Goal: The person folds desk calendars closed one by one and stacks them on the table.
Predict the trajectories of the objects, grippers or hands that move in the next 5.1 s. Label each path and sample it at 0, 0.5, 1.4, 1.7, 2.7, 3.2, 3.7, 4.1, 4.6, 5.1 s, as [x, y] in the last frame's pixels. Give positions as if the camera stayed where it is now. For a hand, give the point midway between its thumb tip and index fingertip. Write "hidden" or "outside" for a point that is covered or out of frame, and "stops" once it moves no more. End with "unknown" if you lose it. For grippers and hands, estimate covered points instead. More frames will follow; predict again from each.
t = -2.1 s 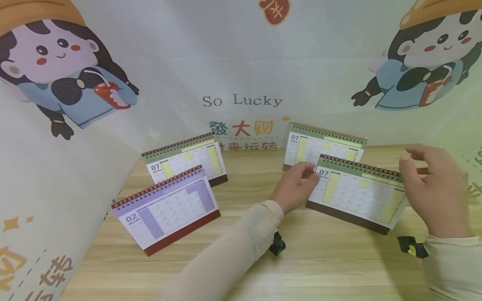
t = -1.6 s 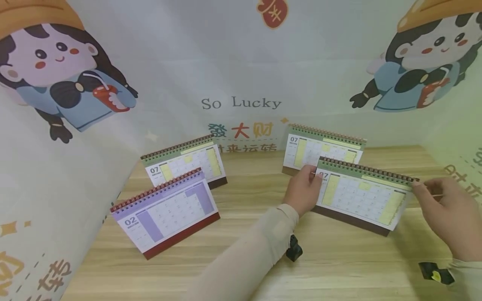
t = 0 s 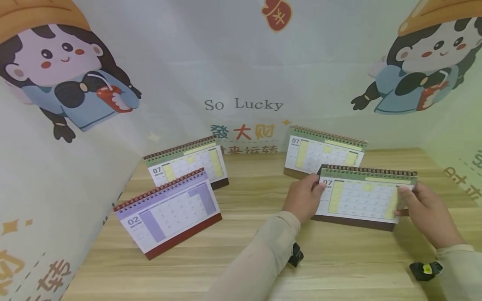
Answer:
left hand: [313, 182] [313, 188] [315, 194] [316, 198] [322, 206] [323, 206] [323, 206] [323, 207] [322, 208] [318, 206]
right hand: [382, 189] [380, 186] [375, 180] [372, 177] [368, 174] stops

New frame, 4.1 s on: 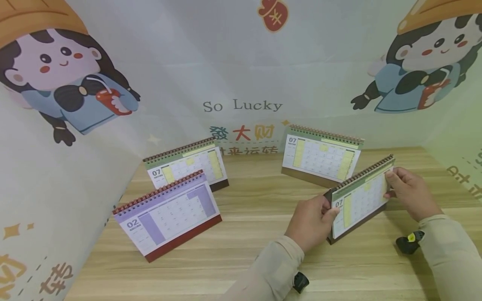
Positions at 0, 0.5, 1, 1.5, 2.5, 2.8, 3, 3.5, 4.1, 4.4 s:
left hand: [322, 207] [322, 209] [317, 207] [319, 202] [328, 186] [326, 181] [328, 180] [327, 181] [333, 182] [333, 186]

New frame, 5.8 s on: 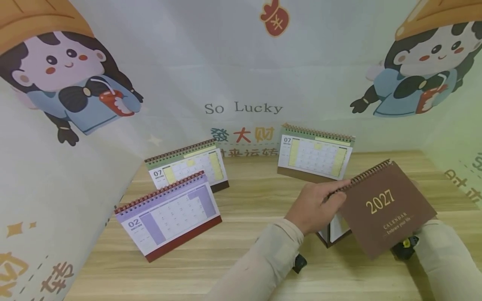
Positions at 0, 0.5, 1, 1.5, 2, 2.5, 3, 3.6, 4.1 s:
green-trimmed desk calendar with dark brown cover: [373, 207] [373, 207] [361, 204] [358, 205] [359, 204] [359, 205] [360, 204] [359, 204] [362, 198]
left hand: [334, 184] [336, 185] [334, 186] [332, 188] [332, 189] [331, 191] [330, 194] [330, 197] [333, 191]

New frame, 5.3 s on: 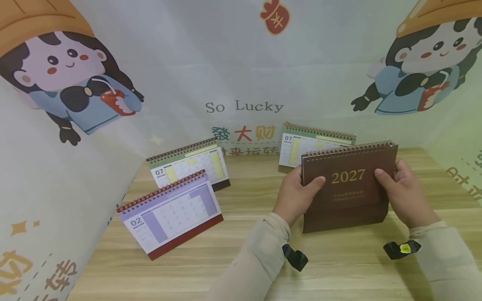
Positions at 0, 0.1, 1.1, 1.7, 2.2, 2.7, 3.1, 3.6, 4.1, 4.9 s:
green-trimmed desk calendar with dark brown cover: [347, 187] [346, 187] [353, 192] [352, 199] [351, 211] [359, 223] [361, 231] stops
left hand: [312, 172] [310, 174] [310, 183] [308, 187] [304, 197] [310, 213] [311, 216] [312, 217] [312, 217] [306, 210]
right hand: [360, 164] [360, 164] [367, 169] [365, 174] [363, 187] [368, 199] [368, 206] [368, 206] [368, 206] [370, 200]

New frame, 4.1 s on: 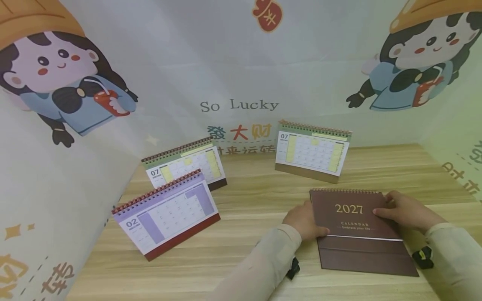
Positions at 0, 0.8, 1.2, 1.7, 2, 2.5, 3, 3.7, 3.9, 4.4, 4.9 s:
left hand: [309, 214] [303, 208] [278, 178] [199, 143] [142, 146] [112, 185] [195, 180] [248, 147] [253, 141] [264, 130] [275, 129]
right hand: [365, 202] [366, 197] [360, 176] [330, 160] [306, 156] [268, 162] [293, 140] [340, 132] [339, 135] stops

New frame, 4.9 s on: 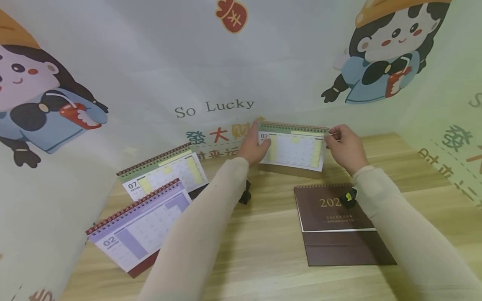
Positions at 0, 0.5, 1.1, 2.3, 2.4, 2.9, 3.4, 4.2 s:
left hand: [254, 130] [254, 135] [254, 141] [256, 153] [256, 154] [256, 158] stops
right hand: [316, 134] [310, 140] [310, 141] [306, 139] [305, 139] [303, 137] stops

